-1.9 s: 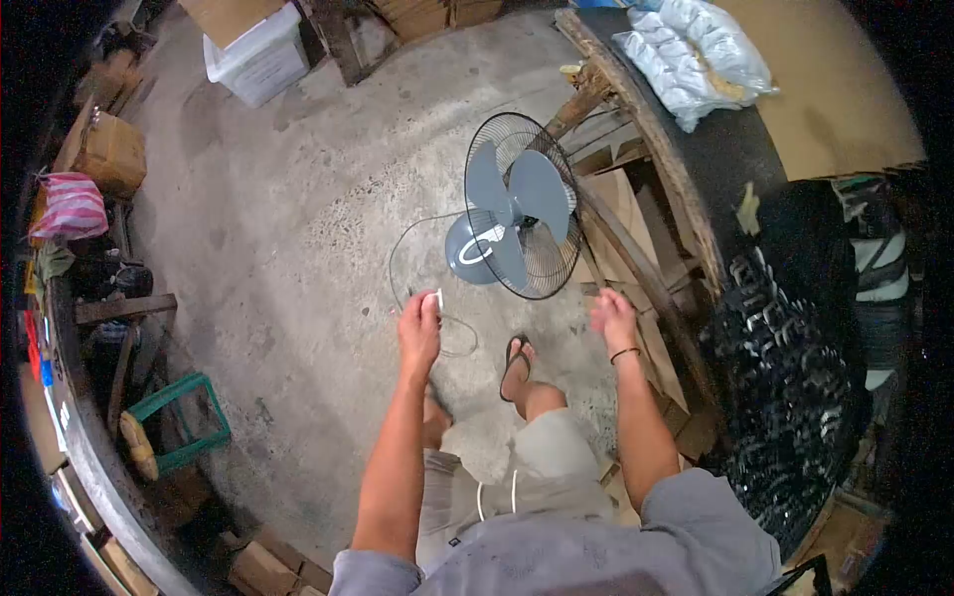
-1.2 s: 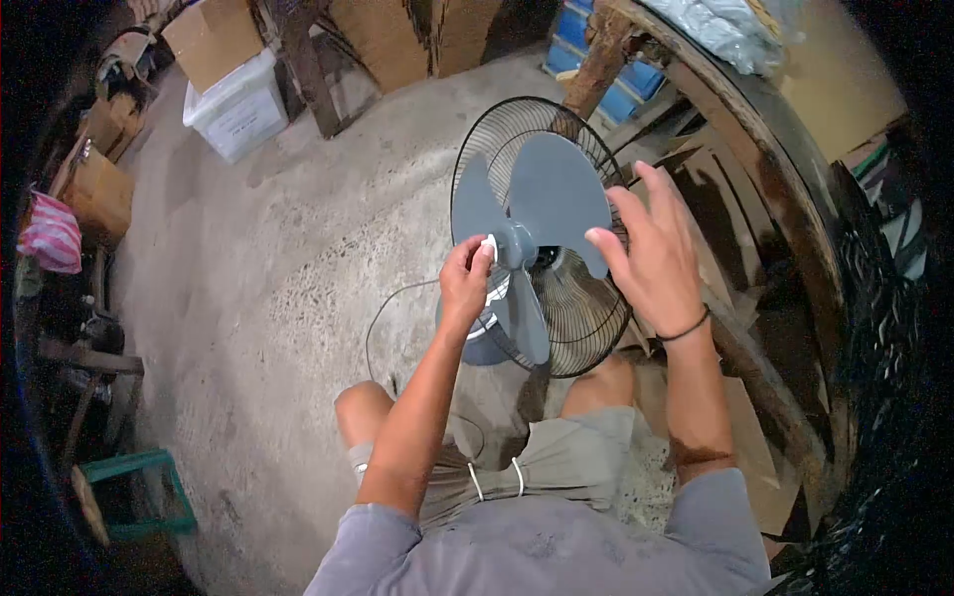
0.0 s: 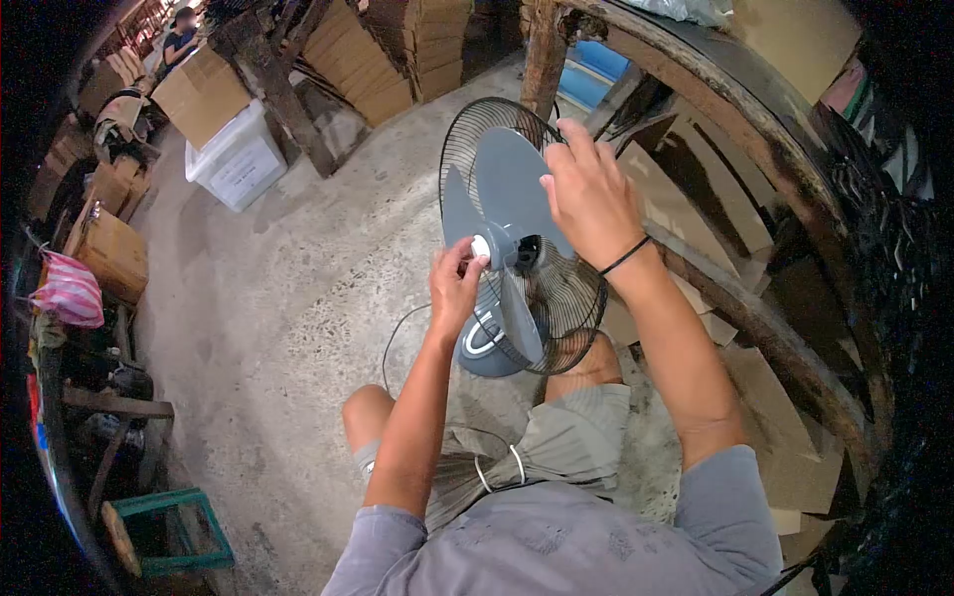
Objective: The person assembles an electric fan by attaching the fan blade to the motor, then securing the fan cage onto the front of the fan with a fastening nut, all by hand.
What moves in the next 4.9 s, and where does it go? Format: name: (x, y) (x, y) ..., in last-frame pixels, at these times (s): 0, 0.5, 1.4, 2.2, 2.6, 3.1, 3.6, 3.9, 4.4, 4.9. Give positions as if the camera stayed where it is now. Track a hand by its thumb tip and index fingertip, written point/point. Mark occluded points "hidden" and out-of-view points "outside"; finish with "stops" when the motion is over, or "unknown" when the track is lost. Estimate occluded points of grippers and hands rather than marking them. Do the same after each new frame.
white plastic fastening nut: (480, 249) (477, 247) (471, 255) (482, 264) (467, 253) (459, 248) (463, 250) stops
left hand: (480, 259)/(472, 239) (478, 254)/(466, 235) (471, 251)/(464, 242) (479, 266)/(470, 259) (465, 254)/(463, 247) (456, 246)/(462, 244) (461, 251)/(463, 246) (470, 255)/(465, 244) (470, 252)/(462, 240) (473, 260)/(463, 245)

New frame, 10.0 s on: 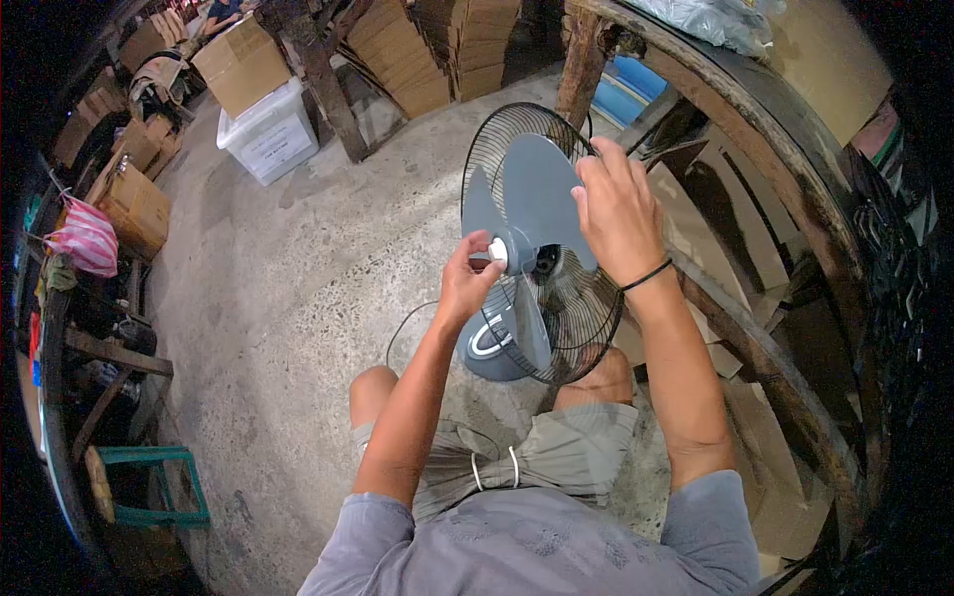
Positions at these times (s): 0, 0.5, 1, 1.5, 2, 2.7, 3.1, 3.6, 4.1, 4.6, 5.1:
left hand: (499, 257)/(491, 242) (491, 252)/(484, 244) (499, 252)/(492, 238) (499, 259)/(486, 243) (495, 253)/(486, 244) (494, 256)/(490, 247) (497, 257)/(493, 245) (494, 244)/(490, 247) (494, 250)/(490, 252) (494, 247)/(489, 264) (492, 246)/(488, 264)

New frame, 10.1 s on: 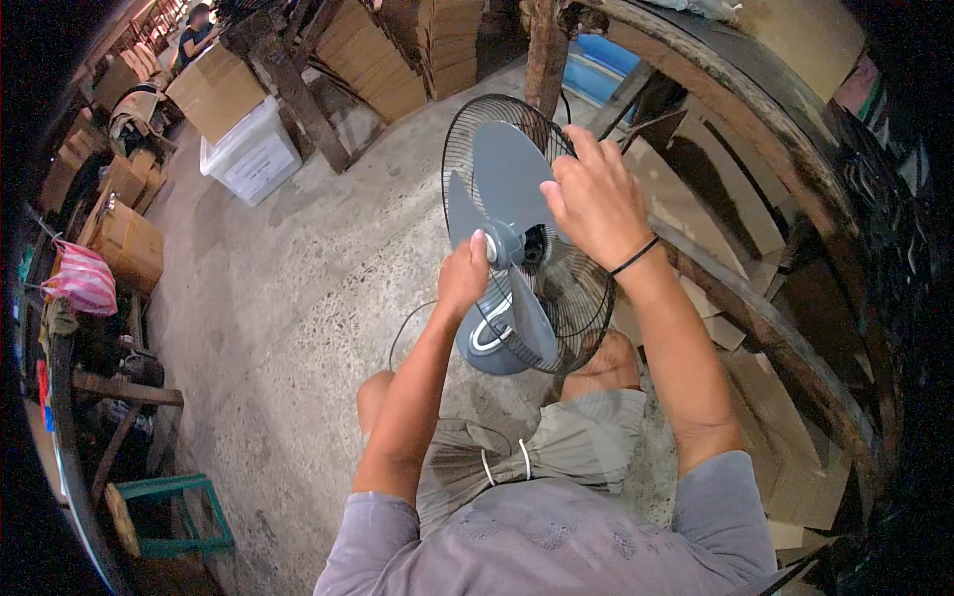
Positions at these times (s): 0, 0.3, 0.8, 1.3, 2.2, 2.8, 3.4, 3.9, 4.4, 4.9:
left hand: (481, 238)/(472, 247) (483, 242)/(475, 251) (484, 244)/(476, 257) (483, 242)/(475, 254) (481, 235)/(474, 252) (480, 237)/(484, 261) (489, 259)/(478, 243) (487, 256)/(477, 241) stops

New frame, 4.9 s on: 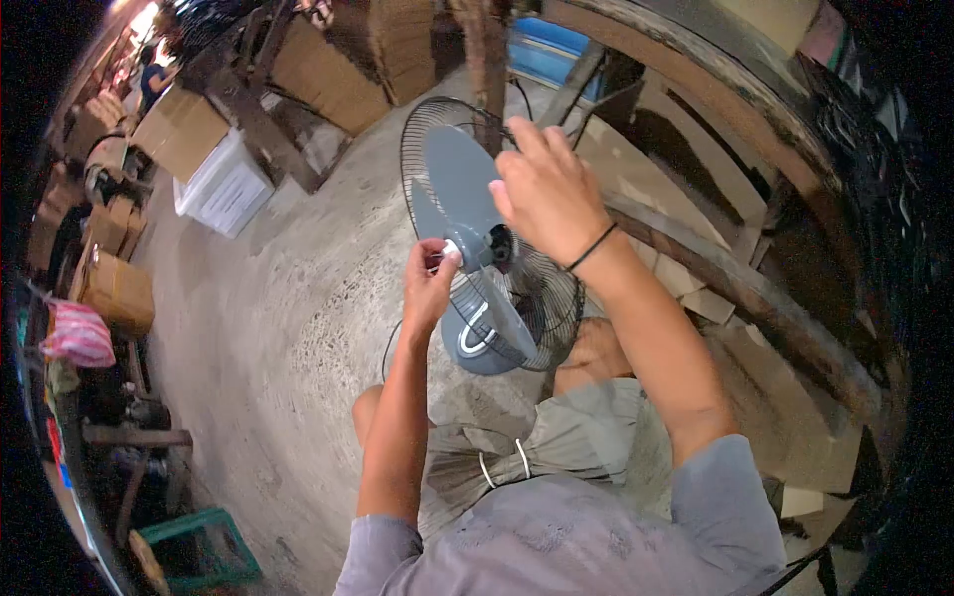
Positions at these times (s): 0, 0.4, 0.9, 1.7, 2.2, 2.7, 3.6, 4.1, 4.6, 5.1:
right hand: (502, 184)/(516, 175) (507, 189)/(518, 181) (503, 181)/(506, 175) (517, 186)/(520, 178) (525, 188)/(528, 187) (520, 191)/(525, 189) (518, 185)/(521, 185) (520, 188)/(529, 182) stops

